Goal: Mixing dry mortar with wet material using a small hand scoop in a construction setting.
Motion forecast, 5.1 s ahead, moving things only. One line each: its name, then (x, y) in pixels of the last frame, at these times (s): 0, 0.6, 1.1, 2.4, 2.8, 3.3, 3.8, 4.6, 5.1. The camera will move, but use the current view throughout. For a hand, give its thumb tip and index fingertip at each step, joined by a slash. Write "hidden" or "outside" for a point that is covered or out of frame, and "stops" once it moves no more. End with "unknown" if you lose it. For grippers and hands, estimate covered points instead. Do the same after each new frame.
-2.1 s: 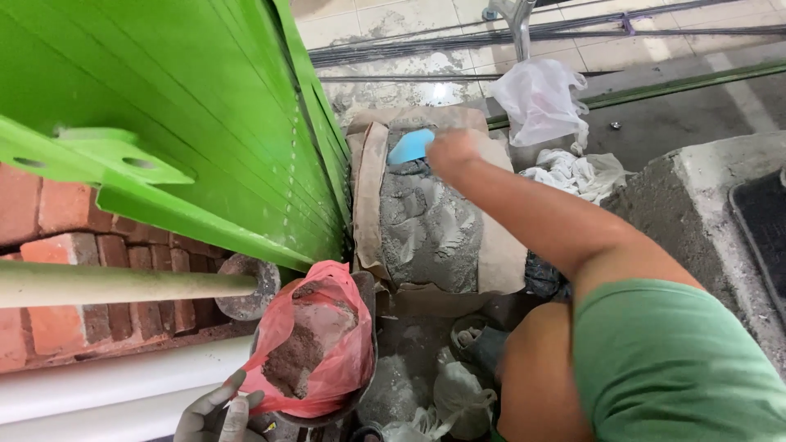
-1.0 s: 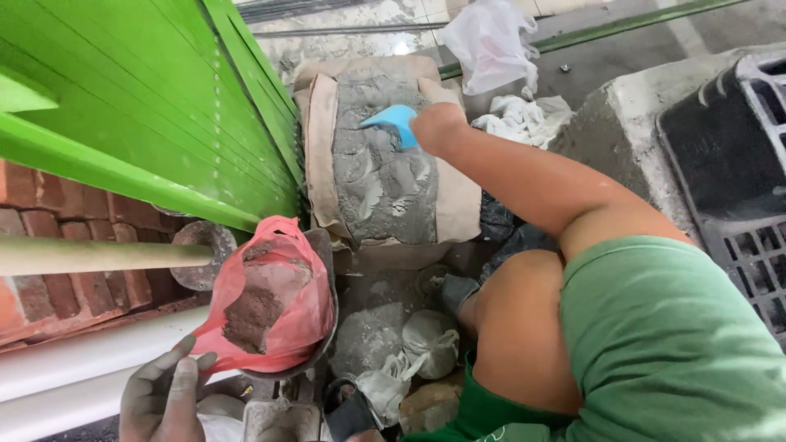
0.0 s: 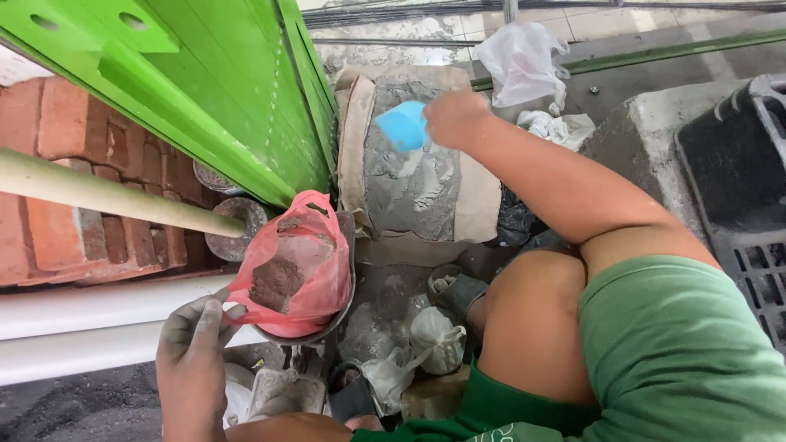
blue plastic scoop: (404, 125) (413, 131) (441, 75) (413, 148) (433, 122) (436, 141) (400, 134) (265, 241) (278, 253)
pink plastic bag of mortar mix: (292, 266) (293, 275) (290, 281) (293, 280) (290, 283) (293, 288) (287, 300) (284, 299) (282, 290)
left hand: (209, 305)/(216, 305) (214, 308)/(220, 307) (219, 307)/(225, 310) (216, 300)/(222, 298) (208, 295)/(210, 295) (203, 304)/(208, 312) (206, 307)/(209, 324) (203, 301)/(204, 294) (209, 297)/(196, 292)
right hand: (442, 120)/(441, 120) (453, 136)/(446, 142) (487, 98)/(473, 89) (456, 151)/(436, 144) (462, 127)/(466, 128) (477, 130)/(468, 140) (440, 122)/(463, 140) (301, 220)/(293, 226) (317, 226)/(316, 237)

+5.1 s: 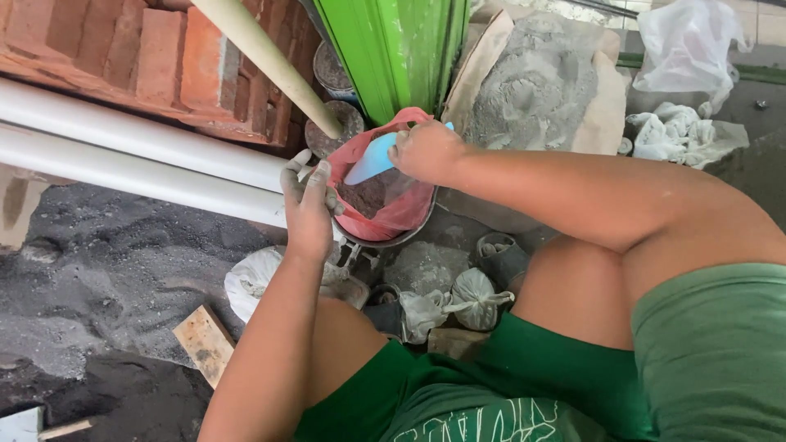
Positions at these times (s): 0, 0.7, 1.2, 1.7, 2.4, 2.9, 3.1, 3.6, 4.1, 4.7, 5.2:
blue plastic scoop: (375, 158) (380, 177) (389, 180) (388, 180) (409, 165) (492, 122) (550, 98) (579, 92) (567, 80) (580, 50) (568, 63)
left hand: (324, 164)/(309, 159) (340, 175)/(333, 161) (338, 177)/(336, 166) (332, 175)/(334, 169) (333, 168)/(335, 165) (333, 172)/(313, 161) (329, 176)/(315, 162) (320, 173)/(311, 161) (320, 170)/(311, 160) (322, 169)/(313, 159) (334, 167)/(323, 158)
right hand: (418, 146)/(414, 156) (395, 184)/(413, 188) (409, 180)/(421, 180) (403, 184)/(418, 188) (450, 153)/(468, 162) (542, 115)/(566, 133) (600, 107)/(626, 119) (603, 98)/(612, 113) (617, 98)/(616, 105) (629, 92)/(615, 65) (613, 56)/(653, 31)

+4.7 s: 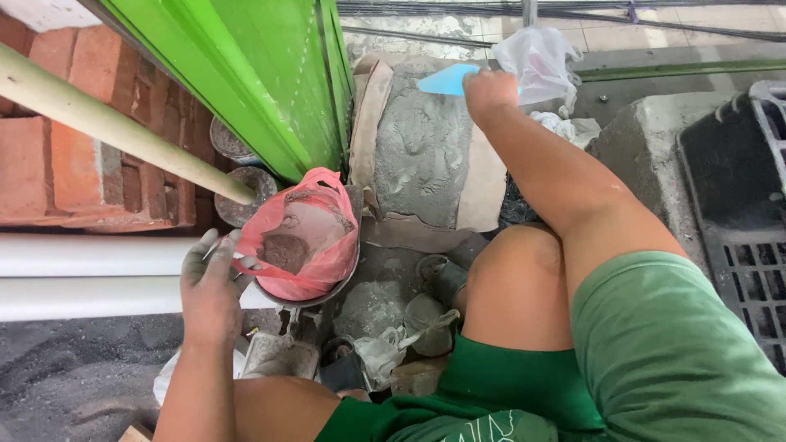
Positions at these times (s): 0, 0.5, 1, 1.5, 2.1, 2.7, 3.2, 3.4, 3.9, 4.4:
blue plastic scoop: (447, 81) (429, 97) (307, 204) (300, 237) (292, 235) (297, 212) (290, 214) (298, 214) (318, 208) (323, 214)
pink plastic bag of mortar mix: (301, 238) (296, 240) (293, 247) (291, 250) (285, 253) (283, 254) (274, 264) (277, 261) (276, 255) (279, 253)
left hand: (225, 241)/(215, 233) (237, 236)/(226, 229) (242, 241)/(225, 227) (235, 245)/(222, 235) (224, 249)/(214, 239) (239, 261)/(226, 250) (233, 263)/(218, 250) (235, 263)/(221, 249) (232, 264)/(219, 249) (240, 258)/(225, 244)
right hand: (495, 107)/(477, 88) (459, 87)/(485, 61) (360, 201)/(375, 202) (343, 229)/(344, 206) (318, 228)/(320, 210) (343, 215)/(346, 218) (328, 224)/(329, 230) (327, 224)/(332, 230) (337, 194)/(336, 182) (349, 200)/(354, 194)

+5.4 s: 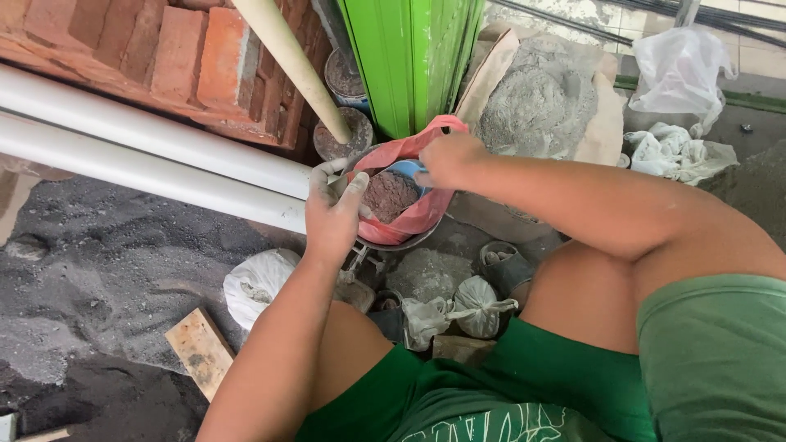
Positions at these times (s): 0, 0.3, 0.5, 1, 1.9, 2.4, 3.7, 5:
blue plastic scoop: (405, 177) (403, 180) (400, 183) (401, 182) (411, 176) (431, 169) (579, 107) (575, 86)
right hand: (418, 174)/(444, 179) (413, 189)/(439, 186) (408, 187)/(432, 189) (410, 186)/(431, 186) (435, 163)/(458, 170) (470, 143)/(503, 154) (609, 103)/(629, 124) (612, 94)/(603, 104)

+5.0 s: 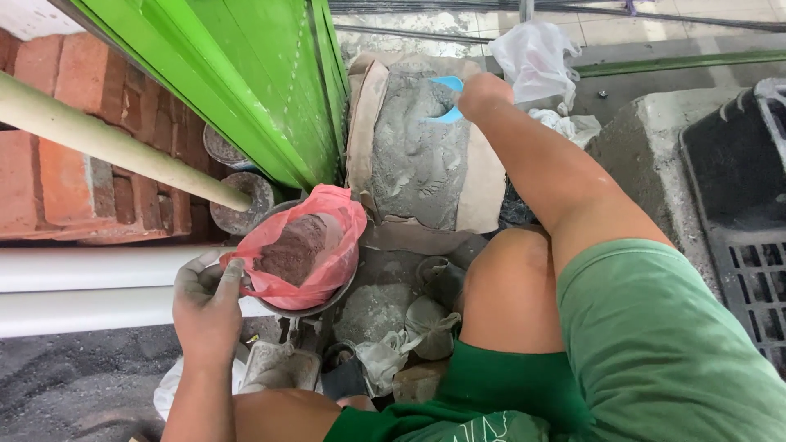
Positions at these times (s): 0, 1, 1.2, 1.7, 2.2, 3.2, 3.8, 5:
blue plastic scoop: (443, 99) (452, 91) (446, 92) (428, 108) (436, 105) (435, 96) (416, 122) (319, 189)
left hand: (233, 264)/(218, 257) (233, 262)/(219, 255) (235, 262)/(220, 255) (233, 261)/(219, 255) (230, 265)/(214, 259) (225, 264)/(211, 259) (226, 262)/(212, 256) (240, 269)/(238, 271)
right hand: (477, 100)/(473, 110) (492, 93)/(490, 101) (466, 86)/(482, 100) (450, 100)/(470, 115) (463, 101)/(475, 107) (470, 118)/(460, 122) (453, 126)/(450, 121) (370, 171)/(396, 171)

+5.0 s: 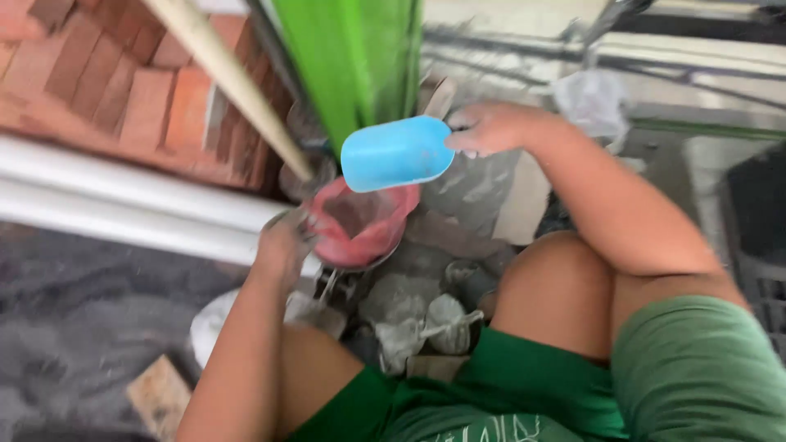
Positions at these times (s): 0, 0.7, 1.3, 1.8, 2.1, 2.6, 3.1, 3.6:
blue plastic scoop: (398, 153) (342, 193) (345, 194) (352, 189) (357, 198) (365, 202) (350, 211) (354, 212)
pink plastic bag of mortar mix: (357, 221) (351, 212) (351, 207) (353, 205) (355, 204) (357, 206) stops
left hand: (312, 211)/(305, 218) (311, 204)/(307, 206) (312, 208)/(304, 210) (317, 213)/(308, 211) (325, 207)/(316, 202) (324, 207)/(318, 199) stops
right hand: (445, 145)/(464, 152) (378, 194)/(386, 202) (374, 189)/(383, 192) (393, 187)/(395, 192) (384, 201)/(402, 209) (386, 198)/(401, 200) (365, 210)/(385, 219) (367, 210)/(381, 217)

